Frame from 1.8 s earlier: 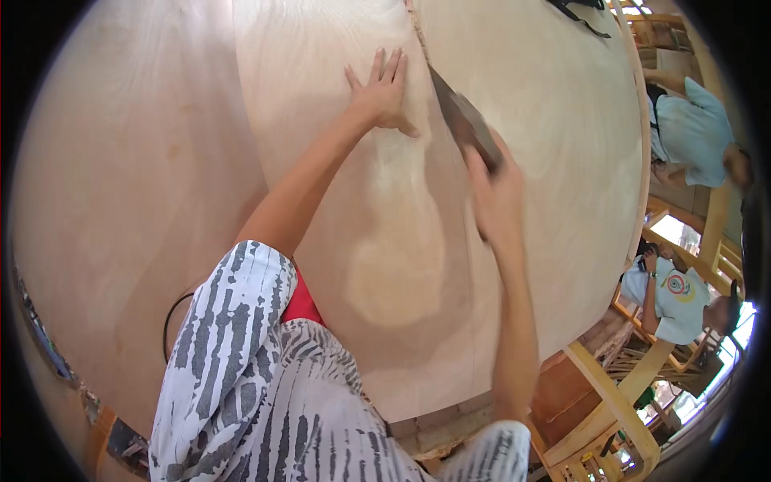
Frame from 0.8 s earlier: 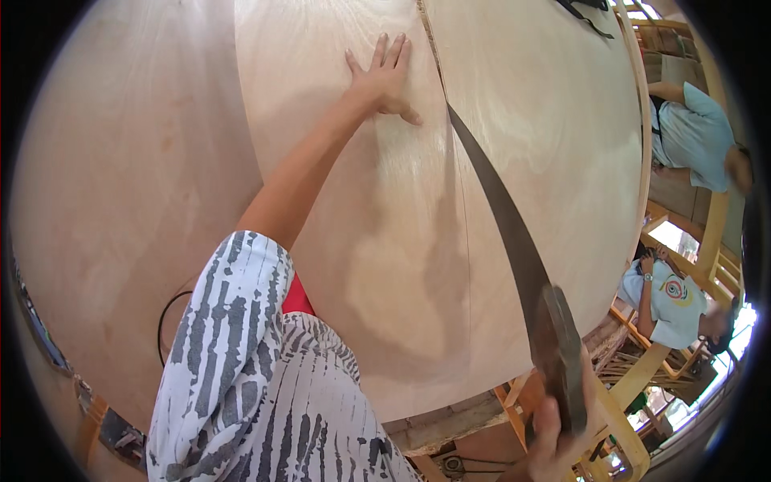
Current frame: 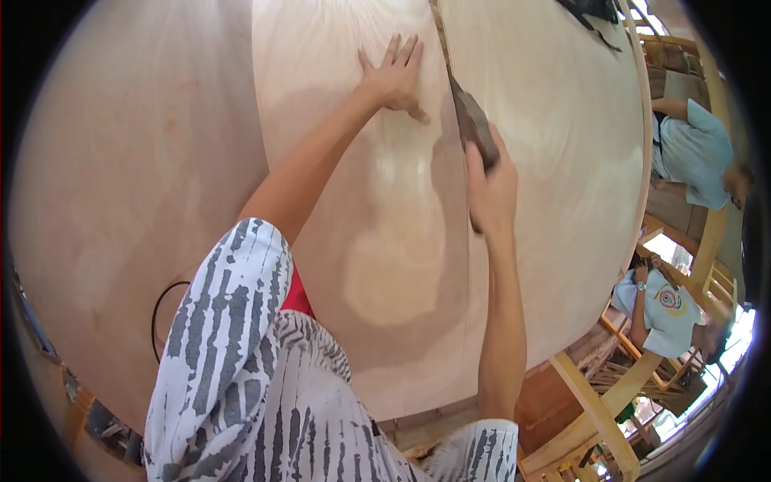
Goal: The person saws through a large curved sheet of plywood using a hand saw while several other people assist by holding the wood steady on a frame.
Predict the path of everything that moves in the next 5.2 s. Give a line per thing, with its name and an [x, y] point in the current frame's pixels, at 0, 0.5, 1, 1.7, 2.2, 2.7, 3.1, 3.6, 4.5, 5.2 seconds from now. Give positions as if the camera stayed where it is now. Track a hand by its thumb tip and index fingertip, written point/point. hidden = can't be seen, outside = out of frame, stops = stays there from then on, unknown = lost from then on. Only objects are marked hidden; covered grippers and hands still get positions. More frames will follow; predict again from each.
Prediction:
hand saw with dark wooden handle: [473, 127] [486, 212] [533, 307] [510, 317] [458, 185] [437, 188] [460, 284] [487, 335] [448, 209] [453, 233]
right hand: [479, 161]/[496, 139] [510, 272]/[525, 235] [551, 379]/[572, 338] [522, 410]/[552, 375] [481, 201]/[495, 175] [457, 181]/[471, 160] [487, 345]/[506, 308] [503, 393]/[525, 358] [460, 208]/[473, 186] [464, 241]/[480, 215]

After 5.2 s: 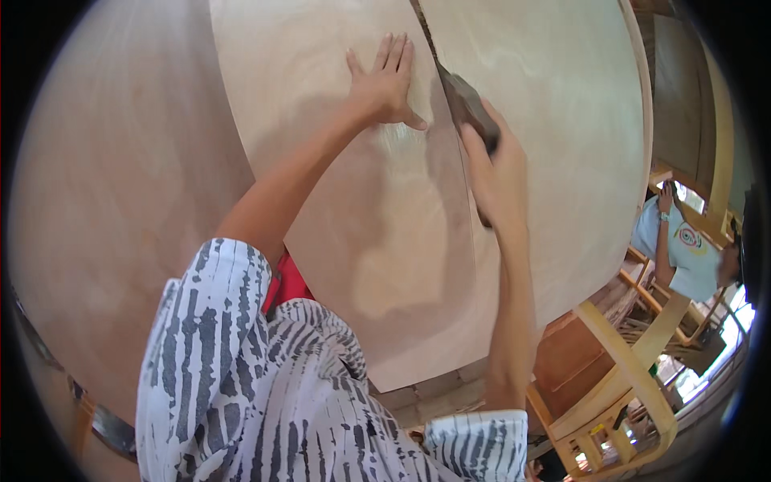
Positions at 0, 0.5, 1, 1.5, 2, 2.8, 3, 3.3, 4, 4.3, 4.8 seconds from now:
hand saw with dark wooden handle: [470, 111] [476, 131] [484, 170] [489, 197] [481, 255] [481, 255] [481, 255] [481, 255] [481, 255] [481, 255] [468, 229]
right hand: [480, 146]/[492, 120] [473, 156]/[487, 130] [497, 220]/[512, 187] [438, 181]/[460, 158] [404, 331]/[425, 329] [421, 354]/[428, 366] [420, 354]/[414, 352] [419, 363]/[409, 361] [408, 358]/[399, 356] [407, 345]/[413, 352] [422, 217]/[463, 197]

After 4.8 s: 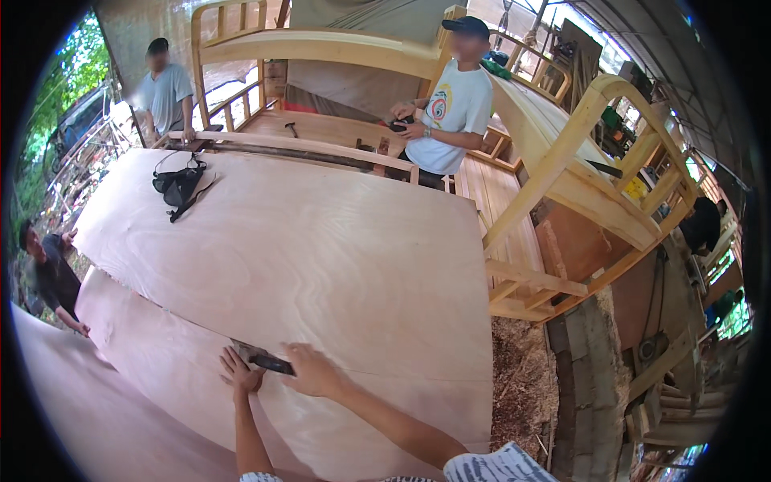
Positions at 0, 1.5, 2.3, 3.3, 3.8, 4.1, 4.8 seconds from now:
hand saw with dark wooden handle: [263, 359] [289, 365] [263, 356] [335, 364] [341, 360] [272, 358] [286, 361]
left hand: [266, 372]/[227, 349] [290, 358]/[241, 343] unknown
right hand: [285, 375]/[290, 346] [355, 366]/[344, 344] [292, 347]/[289, 334] [393, 360]/[369, 339] [398, 358]/[376, 334] [304, 347]/[299, 331] [332, 353]/[326, 337]

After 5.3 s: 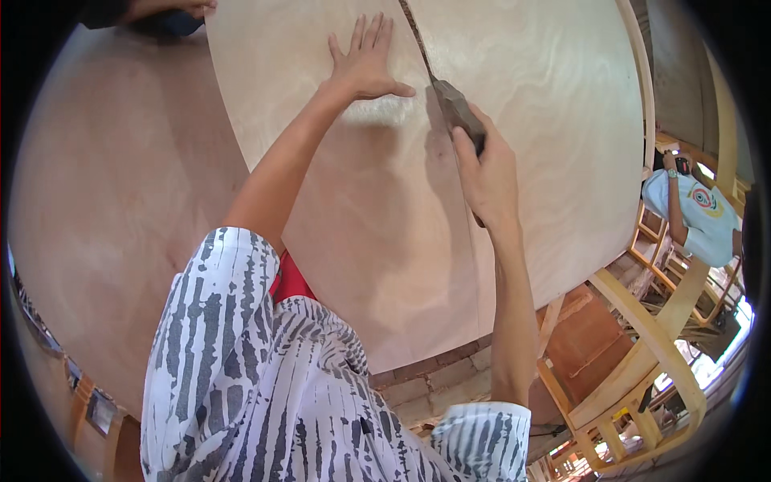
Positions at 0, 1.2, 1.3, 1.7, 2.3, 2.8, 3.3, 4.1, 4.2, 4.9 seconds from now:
hand saw with dark wooden handle: [458, 114] [450, 145] [429, 100] [497, 267] [488, 262] [518, 302] [490, 245] [494, 301] [469, 217] [494, 293]
right hand: [466, 146]/[478, 122] [469, 201]/[484, 169] [437, 119]/[449, 98] [516, 334]/[531, 294] [508, 330]/[522, 291] [535, 400]/[556, 362] [519, 306]/[533, 267] [506, 380]/[526, 341] [488, 288]/[504, 254] [506, 357]/[522, 323]

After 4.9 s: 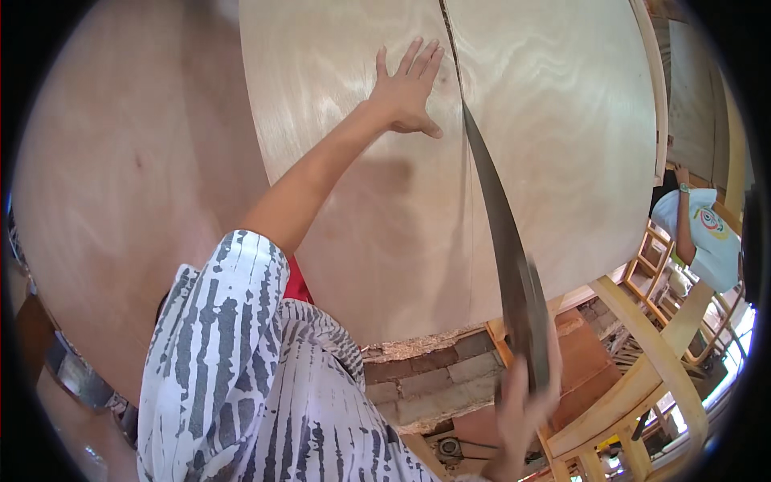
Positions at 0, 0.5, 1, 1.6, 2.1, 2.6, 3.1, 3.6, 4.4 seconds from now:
hand saw with dark wooden handle: [514, 265] [525, 324] [513, 258] [498, 217] [479, 147] [496, 212] [476, 156] [503, 313] [473, 342]
left hand: [434, 131]/[439, 50] [430, 127]/[433, 48] [428, 129]/[431, 51] [427, 126]/[431, 49] [432, 146]/[434, 71] [434, 164]/[432, 80] unknown
right hand: [523, 346]/[544, 307] [530, 417]/[558, 377] [523, 316]/[542, 281] [507, 269]/[524, 234] [473, 165]/[488, 142] [497, 258]/[514, 228] [480, 186]/[488, 166] [506, 365]/[526, 329] [470, 409]/[500, 379]

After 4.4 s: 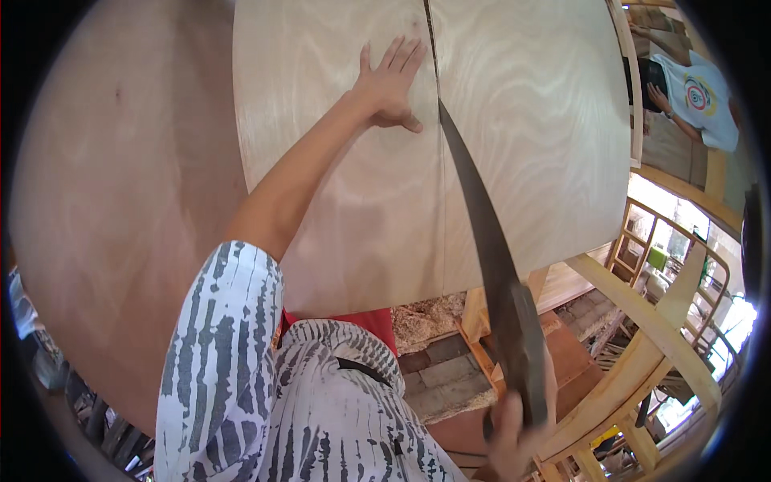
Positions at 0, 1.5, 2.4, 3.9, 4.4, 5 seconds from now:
hand saw with dark wooden handle: [502, 283] [438, 138] [462, 164] [478, 166] [490, 240] [485, 265]
right hand: [511, 368]/[537, 330] [436, 158]/[449, 139] [457, 189]/[473, 167] [479, 197]/[485, 182] [497, 288]/[503, 267] [493, 317]/[504, 285]

